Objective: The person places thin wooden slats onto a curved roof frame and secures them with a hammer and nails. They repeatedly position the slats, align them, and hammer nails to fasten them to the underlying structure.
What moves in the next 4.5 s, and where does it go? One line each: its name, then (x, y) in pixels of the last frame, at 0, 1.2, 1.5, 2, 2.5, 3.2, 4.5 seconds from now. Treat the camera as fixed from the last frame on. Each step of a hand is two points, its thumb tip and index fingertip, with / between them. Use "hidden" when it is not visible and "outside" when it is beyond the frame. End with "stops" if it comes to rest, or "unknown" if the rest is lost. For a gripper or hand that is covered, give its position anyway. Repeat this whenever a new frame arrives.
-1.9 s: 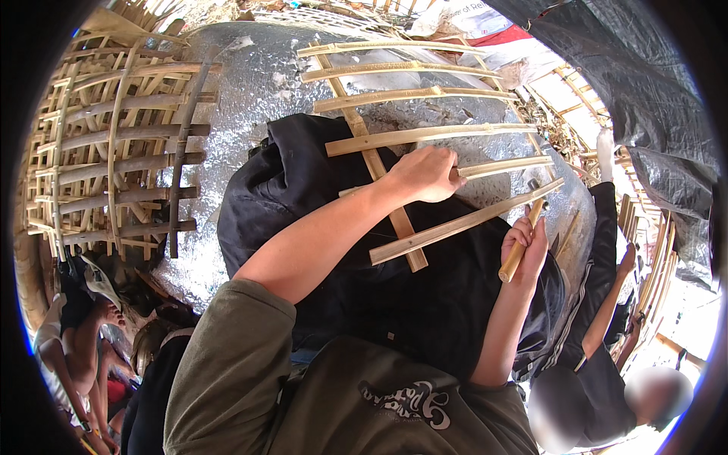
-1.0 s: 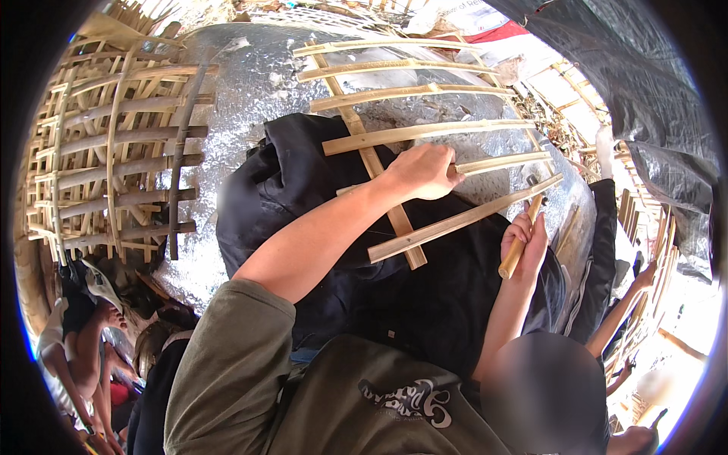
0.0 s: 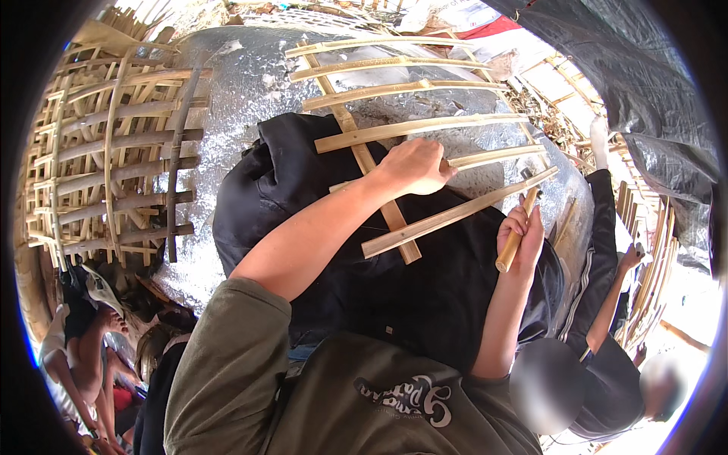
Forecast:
bamboo lattice frame: (428, 116) (427, 119) (435, 107) (443, 110) stops
wooden-handled hammer: (519, 223) (519, 223) (518, 218) (566, 269) (553, 306) (549, 302) (549, 302)
left hand: (453, 173)/(433, 167) (453, 175)/(434, 170) (453, 163)/(429, 159) (450, 157)/(427, 151) (437, 157)/(418, 153) (437, 155)/(421, 147) (438, 156)/(423, 142)
right hand: (537, 203)/(523, 194) (537, 206)/(524, 198) (538, 203)/(526, 196) (593, 268)/(585, 250) (558, 317)/(566, 310) (518, 296)/(520, 288) (503, 341)/(505, 341)

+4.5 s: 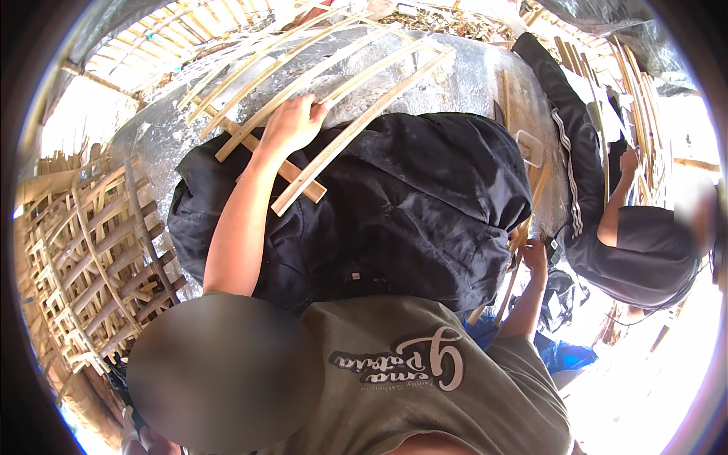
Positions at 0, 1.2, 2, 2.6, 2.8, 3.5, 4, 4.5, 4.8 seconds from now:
bamboo lattice frame: (309, 72) (304, 76) (296, 80) (293, 80) (292, 81) (293, 82) (302, 66) (319, 94) (330, 93)
thin bamboo slat: (515, 271) (602, 183) (398, 51) (329, 54) (330, 56) (335, 61) (340, 53) (341, 88) (342, 89)
left hand: (326, 106)/(313, 104) (329, 106)/(316, 111) (338, 105)/(327, 110) (339, 108)/(331, 112) (338, 108)/(330, 112) (341, 107)/(330, 111) (340, 105)/(324, 100) (327, 149)/(308, 147) (320, 120)/(307, 115)
right hand: (521, 245)/(524, 244) (589, 215)/(594, 212) (394, 59)/(396, 53) (323, 53)/(328, 45) (327, 57)/(332, 48) (332, 61)/(321, 50) (332, 51)/(326, 44) (336, 96)/(338, 79) (339, 100)/(336, 79)

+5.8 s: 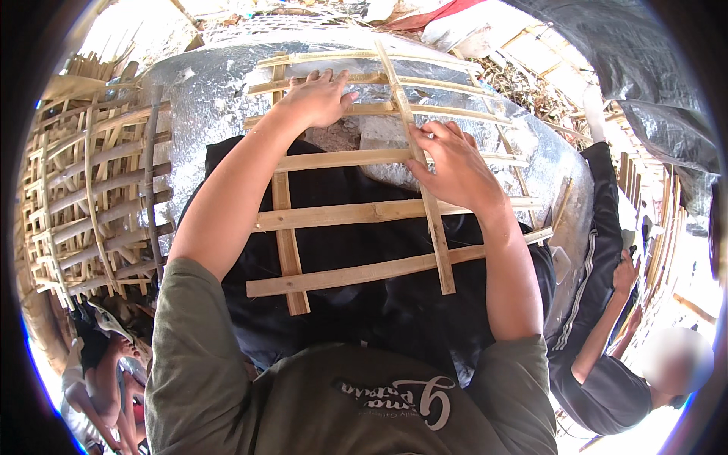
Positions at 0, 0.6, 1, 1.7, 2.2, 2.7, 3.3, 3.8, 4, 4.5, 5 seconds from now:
bamboo lattice frame: (398, 136) (398, 137) (402, 134) (401, 134) (401, 133) (401, 136) (402, 136) (398, 136) (399, 136) (404, 110) (412, 76)
thin bamboo slat: (415, 142) (414, 142) (417, 145) (417, 144) (418, 145) (415, 142) (417, 144) (412, 143) (413, 143) (419, 119) (421, 81)
left hand: (355, 93)/(344, 69) (361, 90)/(353, 64) (362, 92)/(352, 62) (361, 92)/(355, 63) (364, 93)/(355, 65) (381, 63)/(371, 44) (396, 72)/(375, 54) (393, 62)/(367, 77) (393, 62)/(378, 71) (400, 17)/(389, 38) outside
right hand: (415, 163)/(416, 131) (414, 162)/(416, 131) (413, 161)/(418, 134) (411, 163)/(416, 132) (412, 165)/(416, 132) (414, 164)/(416, 128) (413, 166)/(417, 128) (411, 166)/(418, 132) (411, 166)/(418, 129) (410, 155)/(422, 104) (411, 132)/(435, 72)

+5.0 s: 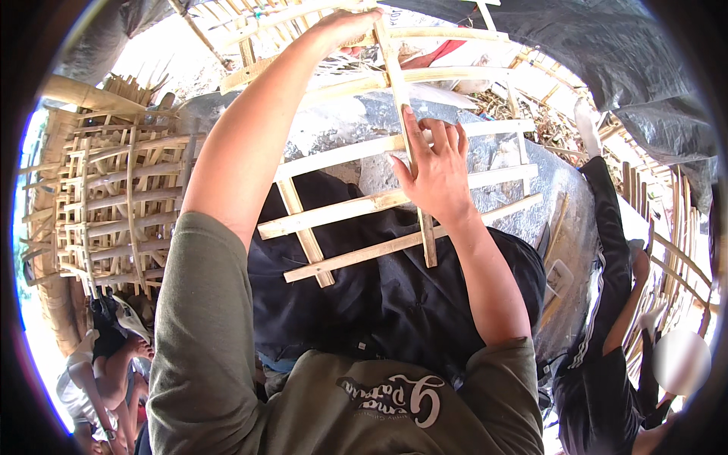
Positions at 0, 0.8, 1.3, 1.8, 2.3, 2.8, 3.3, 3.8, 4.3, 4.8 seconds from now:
bamboo lattice frame: (398, 114) (393, 111) (393, 114) (391, 113) (370, 111) (353, 104) (353, 82) (363, 89) (365, 111) (371, 130)
thin bamboo slat: (406, 117) (403, 111) (401, 115) (398, 113) (379, 110) (369, 112) (365, 95) (377, 102) (378, 122) (383, 136)
left hand: (385, 12)/(377, 38) outside/(373, 21) (369, 2)/(367, 33) (364, 1)/(368, 32) (336, 21)/(336, 42) (299, 37)/(304, 50) (288, 21)/(297, 30) (318, 21)/(318, 31) (331, 57)/(332, 76) (342, 81)/(332, 98)
right hand: (398, 159)/(409, 108) (407, 158)/(408, 111) (402, 159)/(403, 113) (398, 152)/(398, 110) (391, 154)/(391, 125) (436, 193)/(461, 200) (429, 171)/(424, 161) (431, 179)/(428, 167) (434, 194)/(431, 191) (435, 202)/(433, 199)

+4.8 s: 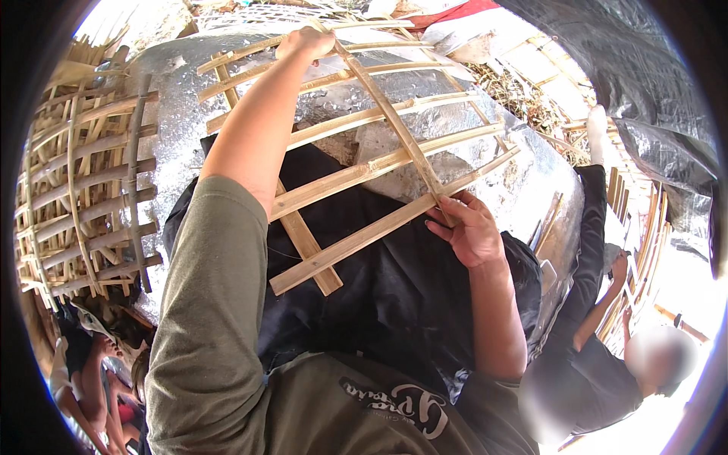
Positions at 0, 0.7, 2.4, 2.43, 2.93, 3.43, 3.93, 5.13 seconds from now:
bamboo lattice frame: (370, 96) (372, 94) (377, 97) (379, 96) (377, 96) (406, 53) (509, 30) (452, 56)
thin bamboo slat: (383, 105) (390, 94) (392, 103) (393, 101) (387, 103) (415, 58) (526, 44) (453, 61)
left hand: (336, 31)/(319, 49) (447, 108)/(423, 75) (414, 111)/(387, 77) (413, 111)/(387, 76) (406, 113)/(374, 74) (430, 73)/(408, 25) (534, 44)/outside (452, 94)/(461, 53)
right hand: (445, 198)/(439, 191) (443, 188)/(436, 183) (434, 188)/(428, 183) (434, 188)/(428, 182) (435, 182)/(429, 176) (444, 158)/(442, 150) (547, 167)/(540, 148) (414, 174)/(413, 172)

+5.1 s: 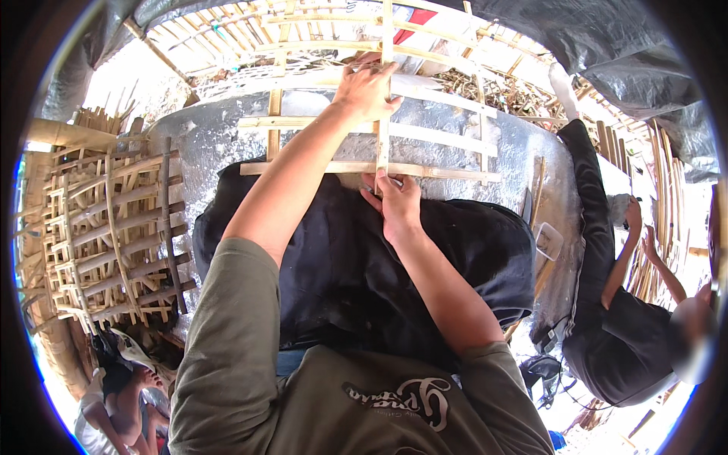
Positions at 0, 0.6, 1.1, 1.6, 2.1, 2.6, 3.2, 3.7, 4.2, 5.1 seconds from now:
bamboo lattice frame: (383, 71) (376, 86) (375, 89) (374, 94) (368, 91) (373, 94) (369, 94) stops
thin bamboo slat: (386, 74) (379, 87) (378, 92) (377, 98) (370, 93) (375, 95) (371, 96) stops
left hand: (397, 101)/(395, 65) (392, 110)/(390, 77) (393, 112)/(386, 82) (389, 112)/(383, 84) (390, 108)/(371, 76) (393, 120)/(373, 81) (390, 121)/(373, 84) (395, 117)/(369, 86) (386, 131)/(371, 103) (385, 132)/(376, 106)
right hand: (380, 170)/(382, 171) (374, 194)/(383, 152) (373, 200)/(379, 164) stops

